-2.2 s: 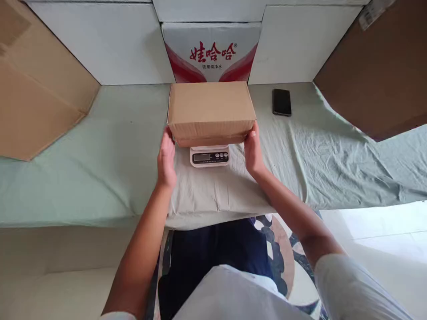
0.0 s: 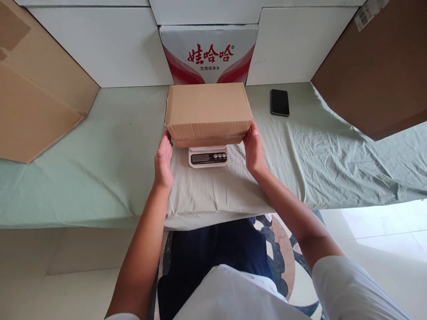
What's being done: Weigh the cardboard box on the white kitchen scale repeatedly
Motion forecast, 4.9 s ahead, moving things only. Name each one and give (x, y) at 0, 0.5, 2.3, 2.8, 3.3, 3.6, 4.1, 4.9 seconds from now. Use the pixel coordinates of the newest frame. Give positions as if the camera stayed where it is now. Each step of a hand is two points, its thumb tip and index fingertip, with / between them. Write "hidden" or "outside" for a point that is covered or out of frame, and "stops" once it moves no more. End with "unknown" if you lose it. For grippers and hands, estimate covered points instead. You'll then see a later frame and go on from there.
small brown cardboard box: (209, 115) (209, 115) (206, 89) (203, 94) stops
left hand: (157, 150)/(170, 129) (158, 151)/(172, 130) (154, 105)/(178, 102) (150, 104)/(176, 107) (157, 103)/(178, 105) (157, 104)/(179, 103) (154, 104)/(175, 100) (157, 103)/(179, 99)
right hand: (256, 129)/(243, 112) (253, 130)/(243, 113) (231, 108)/(234, 101) (231, 106)/(230, 101) (228, 110)/(232, 101) (227, 109)/(232, 101) (228, 107)/(233, 100) (222, 109)/(230, 96)

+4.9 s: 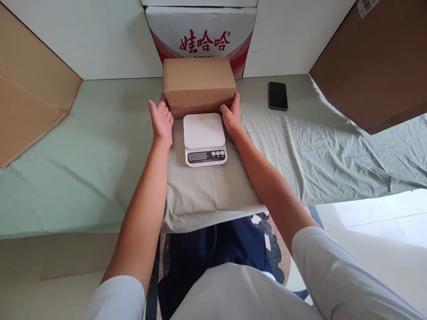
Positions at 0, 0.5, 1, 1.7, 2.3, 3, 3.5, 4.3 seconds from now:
small brown cardboard box: (199, 86) (197, 70) (198, 84) (207, 109) stops
left hand: (148, 97)/(172, 93) (130, 96)/(165, 89) (110, 125)/(157, 106) (130, 144)/(168, 130) (130, 144)/(169, 129) (135, 142)/(162, 123) (127, 145)/(154, 123) (128, 143)/(153, 124)
right hand: (219, 103)/(228, 89) (218, 95)/(233, 72) unknown

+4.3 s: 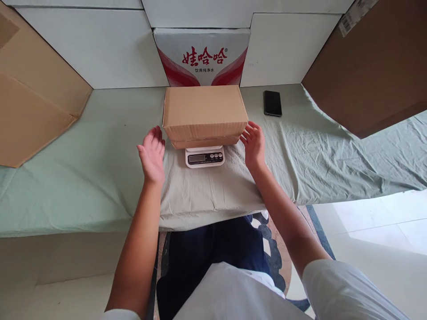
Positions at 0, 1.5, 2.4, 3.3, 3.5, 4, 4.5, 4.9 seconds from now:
small brown cardboard box: (205, 116) (205, 116) (205, 116) (205, 116) (205, 116) (206, 116) (205, 114) (203, 70)
left hand: (133, 145)/(156, 128) (136, 145)/(160, 127) (142, 145)/(163, 129) (145, 145)/(164, 129) (146, 145)/(165, 129) (146, 145)/(165, 129) (143, 144)/(169, 130) (140, 101)/(159, 102)
right hand: (254, 127)/(248, 123) (244, 130)/(239, 126) (245, 128)/(239, 126) (245, 128)/(240, 127) (245, 129)/(239, 126) (245, 129)/(239, 126) (239, 130)/(237, 121) (234, 99)/(236, 81)

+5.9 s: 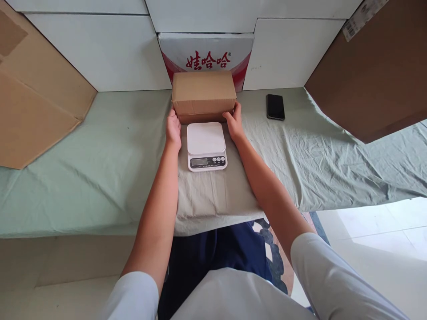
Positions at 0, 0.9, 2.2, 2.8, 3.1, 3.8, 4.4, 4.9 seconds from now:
small brown cardboard box: (204, 97) (205, 99) (204, 98) (204, 99) (205, 99) (204, 99) (202, 84) (209, 114)
left hand: (177, 116)/(181, 103) (173, 112)/(178, 104) (173, 111)/(178, 105) (174, 115)/(178, 103) (176, 112)/(180, 103) (176, 113)/(179, 104) (171, 117)/(174, 102) (172, 159)/(171, 134)
right hand: (222, 110)/(229, 103) (217, 137)/(231, 105) (215, 160)/(221, 124) (234, 106)/(235, 102) unknown

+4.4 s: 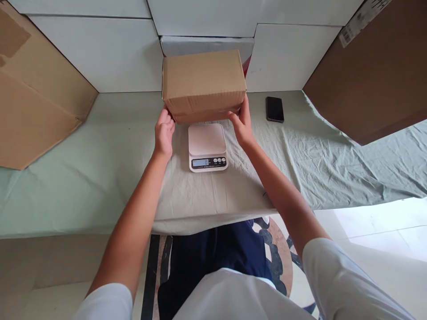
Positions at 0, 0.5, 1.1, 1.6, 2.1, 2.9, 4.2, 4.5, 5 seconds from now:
small brown cardboard box: (204, 86) (211, 115) (211, 120) stops
left hand: (174, 118)/(177, 104) (175, 159)/(174, 135) (175, 158)/(174, 135) (176, 157)/(175, 135) (174, 157)/(171, 134) (160, 155)/(155, 132) (161, 151)/(160, 132) stops
right hand: (229, 109)/(236, 86) (236, 148)/(242, 123) (235, 149)/(239, 125) (235, 148)/(239, 126) (241, 145)/(247, 120) (260, 133)/(260, 123) (262, 131)/(256, 125) (261, 131)/(255, 125) (259, 131)/(252, 126)

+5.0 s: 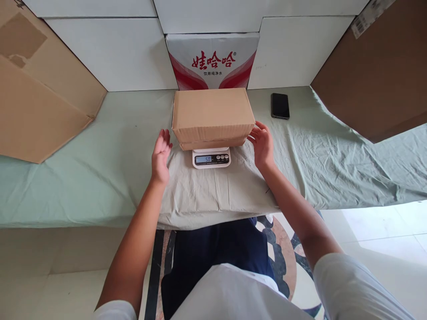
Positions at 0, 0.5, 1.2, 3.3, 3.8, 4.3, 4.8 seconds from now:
small brown cardboard box: (213, 118) (213, 118) (213, 118) (206, 82) (209, 96) (209, 99) (209, 100)
left hand: (167, 149)/(164, 130) (168, 148)/(167, 131) (171, 149)/(170, 131) (174, 107)/(181, 100) (182, 112)/(187, 108) stops

